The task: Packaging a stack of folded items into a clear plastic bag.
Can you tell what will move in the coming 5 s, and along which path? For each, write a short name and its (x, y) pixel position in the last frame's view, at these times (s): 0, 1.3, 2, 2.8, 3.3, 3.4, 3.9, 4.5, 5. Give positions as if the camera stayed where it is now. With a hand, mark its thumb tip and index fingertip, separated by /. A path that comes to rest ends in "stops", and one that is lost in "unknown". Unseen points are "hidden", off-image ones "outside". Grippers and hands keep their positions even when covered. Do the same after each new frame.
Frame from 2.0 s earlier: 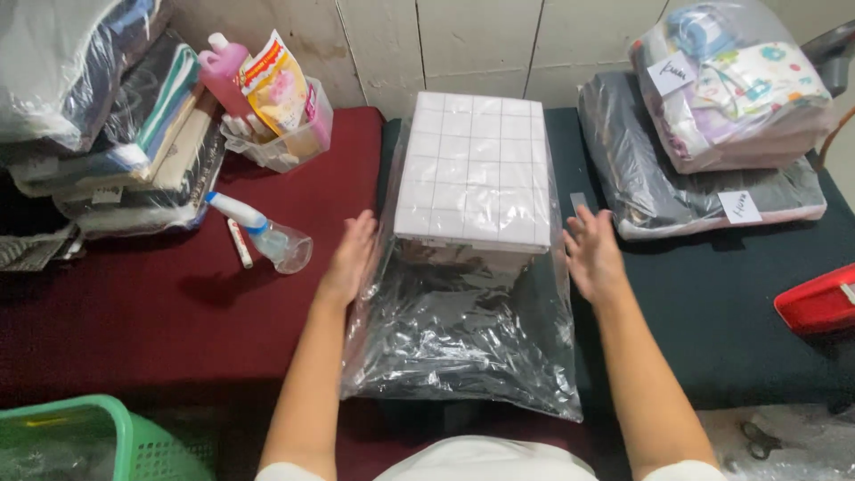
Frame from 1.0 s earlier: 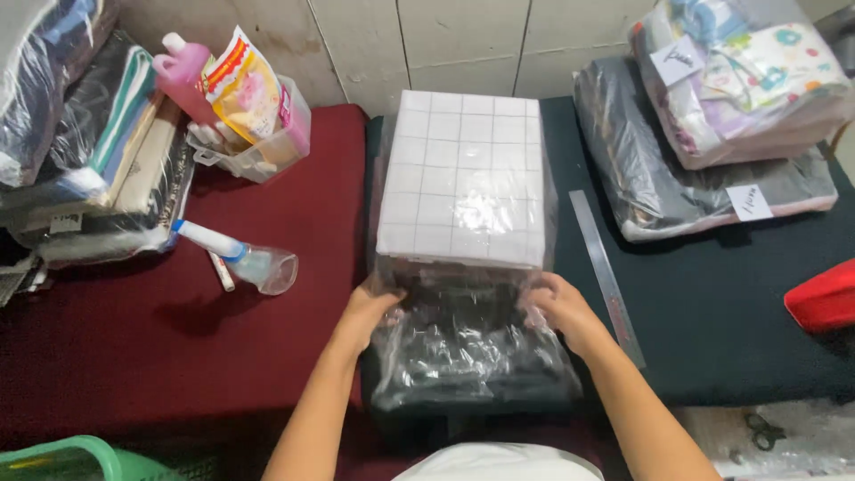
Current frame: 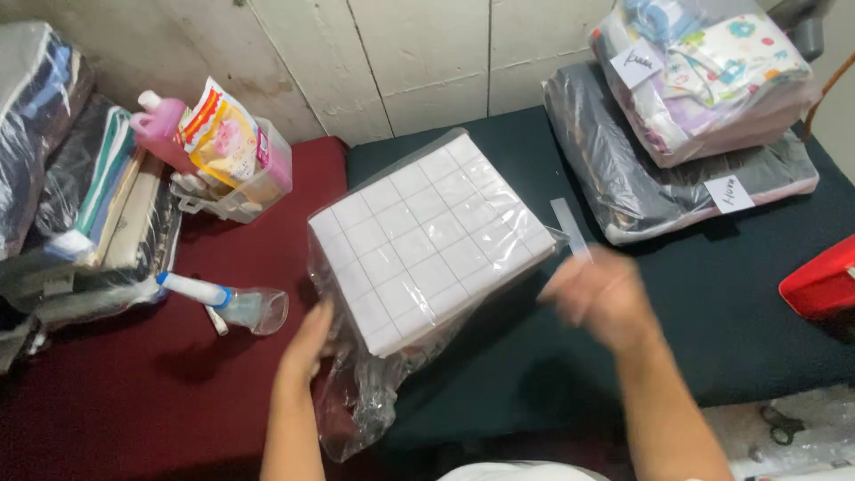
stack of folded linens in a clear plastic bag: (425, 261) (441, 256) (446, 251) (452, 243) (458, 241) (461, 242) (471, 250) (462, 247) (459, 250)
left hand: (327, 291)/(336, 288) (374, 317)/(376, 303) (350, 261)/(380, 244) (377, 226)/(362, 207) (364, 180)/(375, 172) (360, 171)/(375, 169) (371, 173)/(376, 178) (357, 204)/(372, 198) (357, 195)/(378, 189)
right hand: (546, 294)/(537, 295) (568, 205)/(536, 212) (555, 240)/(526, 226) (529, 238)/(531, 234) (476, 163)/(475, 157) (471, 146)/(468, 149) (478, 136)/(480, 142) (495, 167)/(484, 161) (482, 169)/(475, 170)

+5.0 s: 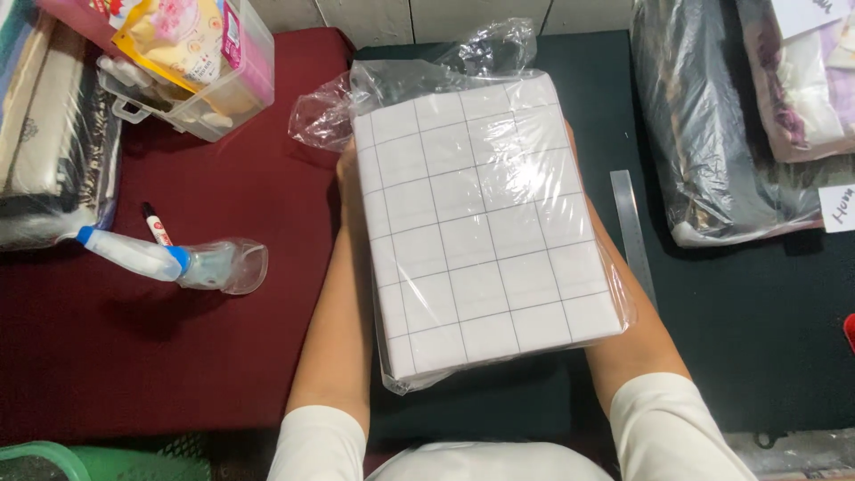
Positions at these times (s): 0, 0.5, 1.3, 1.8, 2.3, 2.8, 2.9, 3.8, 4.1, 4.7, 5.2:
stack of folded linens in a clear plastic bag: (484, 224) (483, 214) (490, 222) (490, 221) (489, 230) (488, 232) (489, 236) (495, 233) (498, 230) (523, 263) (513, 266)
left hand: (357, 140)/(387, 131) (355, 145)/(382, 139) (356, 130)/(368, 137) (352, 121)/(336, 105) (452, 146)/(450, 114) (450, 118)/(427, 148) (450, 118)/(426, 150) (425, 129)/(402, 141) (397, 200)/(399, 228) (485, 354)/(512, 352) (516, 385)/(540, 363)
right hand: (529, 115)/(517, 113) (535, 109)/(523, 106) (537, 105)/(523, 97) (530, 108)/(517, 105) (529, 112)/(517, 117) (555, 98)/(535, 106) (582, 99)/(557, 105) (560, 323)/(547, 311) (629, 227)/(604, 232) (582, 92)/(556, 126) (628, 32)/(597, 53)

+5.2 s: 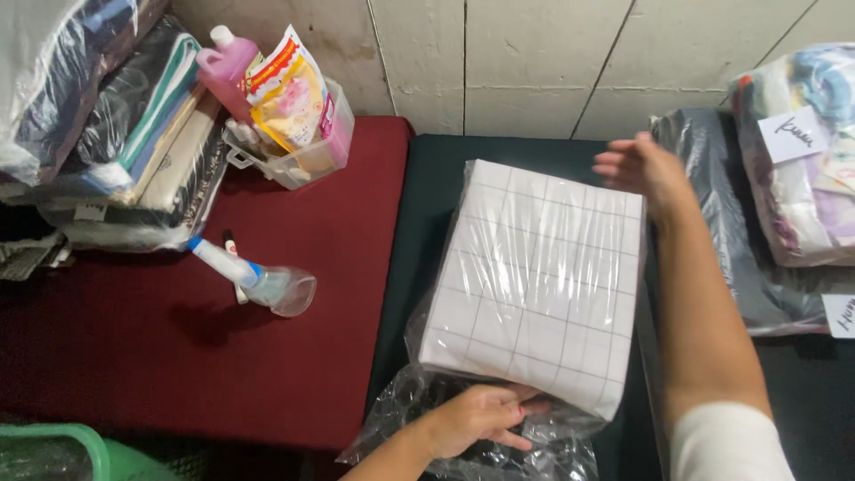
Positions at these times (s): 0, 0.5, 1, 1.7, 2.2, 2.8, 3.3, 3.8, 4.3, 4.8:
stack of folded linens in a clear plastic bag: (528, 305) (531, 314) (527, 327) (524, 307) (522, 307) (523, 289) (524, 262) (523, 283) (520, 303) (516, 318)
left hand: (520, 409)/(544, 398) (513, 409)/(529, 378) (449, 346)/(438, 281) (448, 341)/(417, 305) (445, 339)/(436, 323) (447, 326)/(441, 316) (451, 300)/(440, 302) (451, 324)/(421, 303) (464, 418)/(438, 392) outside
right hand: (634, 136)/(611, 149) (476, 323)/(463, 271) (499, 341)/(503, 309) (552, 400)/(594, 364) (554, 400)/(589, 370) (554, 347)/(556, 339) (558, 331)/(571, 337) (561, 352)/(602, 338) (546, 432)/(569, 417) outside

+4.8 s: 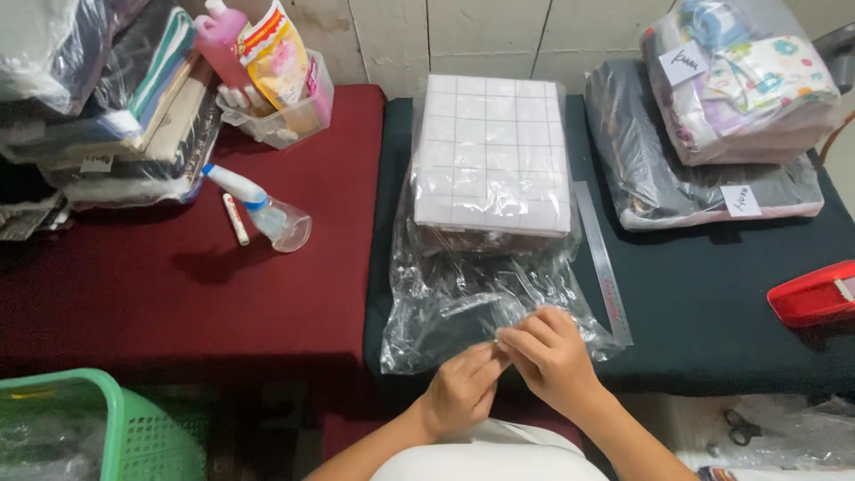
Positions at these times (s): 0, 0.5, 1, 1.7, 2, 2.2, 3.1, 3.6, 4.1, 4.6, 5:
left hand: (493, 383)/(507, 368) (482, 385)/(494, 376) (490, 313)/(499, 286) (477, 313)/(465, 282) (492, 326)/(477, 283) (488, 334)/(485, 298) (499, 337)/(492, 297) (503, 334)/(495, 294) (521, 342)/(509, 297) (519, 344)/(502, 297) (515, 346)/(501, 297)
right hand: (512, 351)/(509, 340) (502, 331)/(504, 321) (522, 383)/(516, 369) (471, 272)/(468, 258) (459, 276)/(452, 265) (460, 266)/(452, 254) (468, 259)/(475, 236) (465, 263)/(464, 251) (454, 245)/(452, 235) (468, 268)/(459, 250) (468, 264)/(459, 242)

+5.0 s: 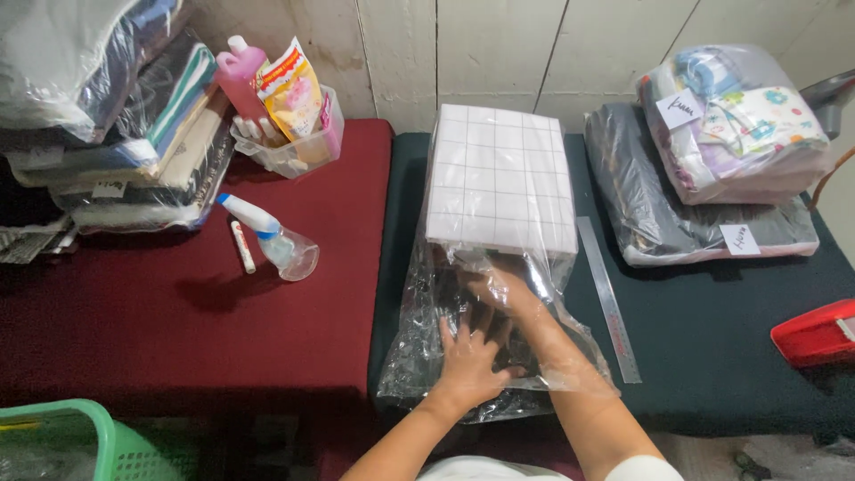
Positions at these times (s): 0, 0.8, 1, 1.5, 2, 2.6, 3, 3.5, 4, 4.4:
left hand: (520, 372)/(505, 322) (514, 340)/(503, 301) (513, 342)/(501, 308) (512, 342)/(503, 304) (426, 409)/(407, 388) (362, 364)/(359, 342) (413, 383)/(418, 356) (453, 395)/(468, 367) (455, 397)/(469, 360) (467, 388)/(472, 353)
right hand: (472, 288)/(462, 266) (476, 256)/(471, 248) (471, 275)/(471, 257) (463, 263)/(464, 255) (547, 427)/(563, 421) (610, 402)/(614, 395) (552, 385)/(561, 364) (515, 391)/(509, 384) (503, 390)/(487, 366) (507, 408)/(488, 390)

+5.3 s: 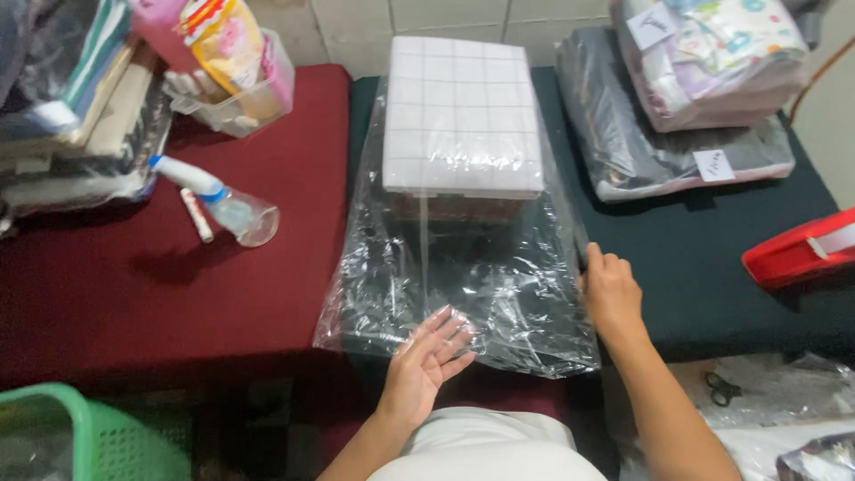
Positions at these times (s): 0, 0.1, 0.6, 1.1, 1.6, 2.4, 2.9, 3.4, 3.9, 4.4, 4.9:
metal ruler: (577, 234) (586, 229) (417, 352) (416, 394) (450, 307) (479, 322) (487, 325) (502, 323) (500, 324) (513, 323) (491, 322)
left hand: (431, 333)/(446, 311) (432, 334)/(444, 309) (430, 332)/(441, 302) (429, 323)/(436, 298) (430, 325)/(438, 299) (415, 316)/(439, 302) stops
right hand: (587, 275)/(590, 250) (603, 271)/(603, 250) (501, 344)/(503, 315) (492, 362)/(475, 340) (505, 325)/(492, 288) (568, 317)/(579, 295) (578, 333)/(575, 314) (588, 321)/(586, 310) (602, 319)/(602, 311) (560, 359)/(568, 339) (566, 330)/(575, 329)

